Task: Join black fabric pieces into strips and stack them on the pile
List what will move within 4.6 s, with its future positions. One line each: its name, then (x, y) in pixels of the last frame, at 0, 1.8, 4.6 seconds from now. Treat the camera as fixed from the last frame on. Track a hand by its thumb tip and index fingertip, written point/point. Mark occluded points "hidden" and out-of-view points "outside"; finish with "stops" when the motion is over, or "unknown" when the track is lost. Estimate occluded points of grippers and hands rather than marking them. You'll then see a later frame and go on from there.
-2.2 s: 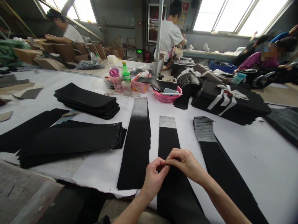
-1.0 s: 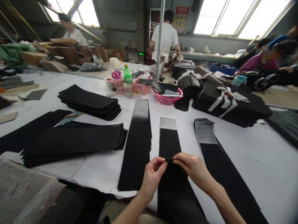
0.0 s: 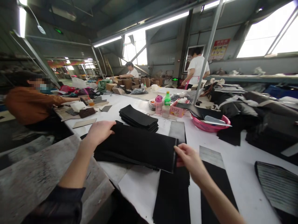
joined black fabric strip: (137, 146) (141, 157) (141, 157)
left hand: (113, 131)/(115, 126) outside outside
right hand: (175, 147)/(177, 153) outside outside

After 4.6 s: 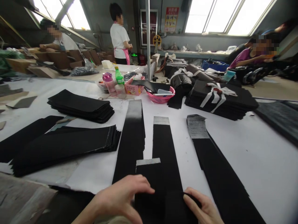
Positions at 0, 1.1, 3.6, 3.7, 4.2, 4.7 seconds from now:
black fabric piece with wide glued end: (153, 193) (161, 189) (167, 178) (170, 183) (167, 177) (167, 177)
black fabric piece with narrow glued end: (223, 179) (223, 179) (223, 179) (223, 179) (218, 174) (218, 174)
left hand: outside/(157, 195) (152, 195)/(155, 187) (166, 172)/(172, 171) (172, 168)/(177, 166) (192, 142)/(196, 142) (194, 141)/(194, 142)
right hand: (184, 196)/(183, 206) (174, 180)/(172, 183) (205, 145)/(203, 143) stops

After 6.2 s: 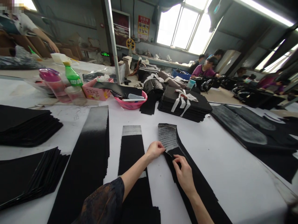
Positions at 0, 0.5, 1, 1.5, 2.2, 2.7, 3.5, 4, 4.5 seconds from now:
black fabric piece with narrow glued end: (193, 187) (186, 179) (191, 186) (199, 197) outside (196, 188) outside outside (136, 222)
left hand: (165, 149)/(164, 150) (162, 148)/(163, 148) (176, 171)/(178, 161) outside/(199, 190) outside outside (113, 204)/(114, 199) (119, 196)/(114, 201) (117, 186)/(113, 198)
right hand: (176, 161)/(175, 165) (193, 162)/(191, 162) unknown

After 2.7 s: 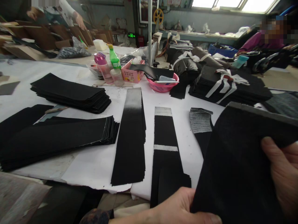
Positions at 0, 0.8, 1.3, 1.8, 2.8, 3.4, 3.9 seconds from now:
black fabric piece with narrow glued end: (242, 171) (173, 184) (171, 179) (170, 177) (171, 172) stops
left hand: outside/(233, 218) (159, 161)/(156, 159) (160, 158)/(156, 160) (157, 151)/(154, 159) stops
right hand: (265, 139)/(262, 133) (184, 173)/(187, 164) unknown

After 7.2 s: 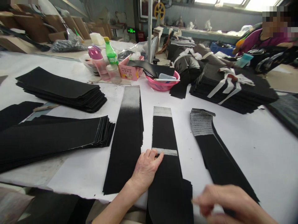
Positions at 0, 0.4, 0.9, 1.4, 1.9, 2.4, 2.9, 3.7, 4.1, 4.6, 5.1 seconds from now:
left hand: (155, 160)/(163, 153) (156, 160)/(163, 153) (157, 153)/(159, 152) (158, 152)/(163, 147) (160, 154)/(163, 151) (160, 155)/(164, 151) (160, 156)/(165, 151) (160, 157)/(171, 152) (159, 157)/(171, 153) (160, 157)/(170, 153) (163, 156)/(166, 153)
right hand: (203, 216)/(195, 209) (167, 153)/(166, 150) (168, 153)/(168, 152) (167, 153)/(167, 151) (169, 153)/(167, 155) (170, 155)/(168, 155) (174, 156)/(169, 155) (179, 156)/(172, 155) (183, 157)/(175, 156) (177, 156)/(173, 152) (175, 159)/(169, 155)

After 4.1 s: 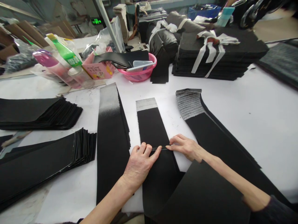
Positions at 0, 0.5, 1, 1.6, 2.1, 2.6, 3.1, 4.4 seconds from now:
black fabric piece with wide glued end: (163, 148) (160, 146) (157, 150) (154, 151) (153, 151) (153, 151) (153, 151) (156, 151)
left hand: (150, 155)/(161, 146) (151, 154)/(160, 147) (152, 153)/(155, 149) (146, 154)/(151, 152) (146, 157)/(151, 151) (145, 156)/(151, 150) (147, 156)/(150, 150) (143, 159)/(149, 151)
right hand: (174, 148)/(166, 148) (167, 149)/(162, 146) (167, 151)/(160, 149) (165, 153)/(156, 148) (164, 154)/(155, 148) (162, 153)/(154, 149) (161, 154)/(153, 149) (167, 153)/(164, 150)

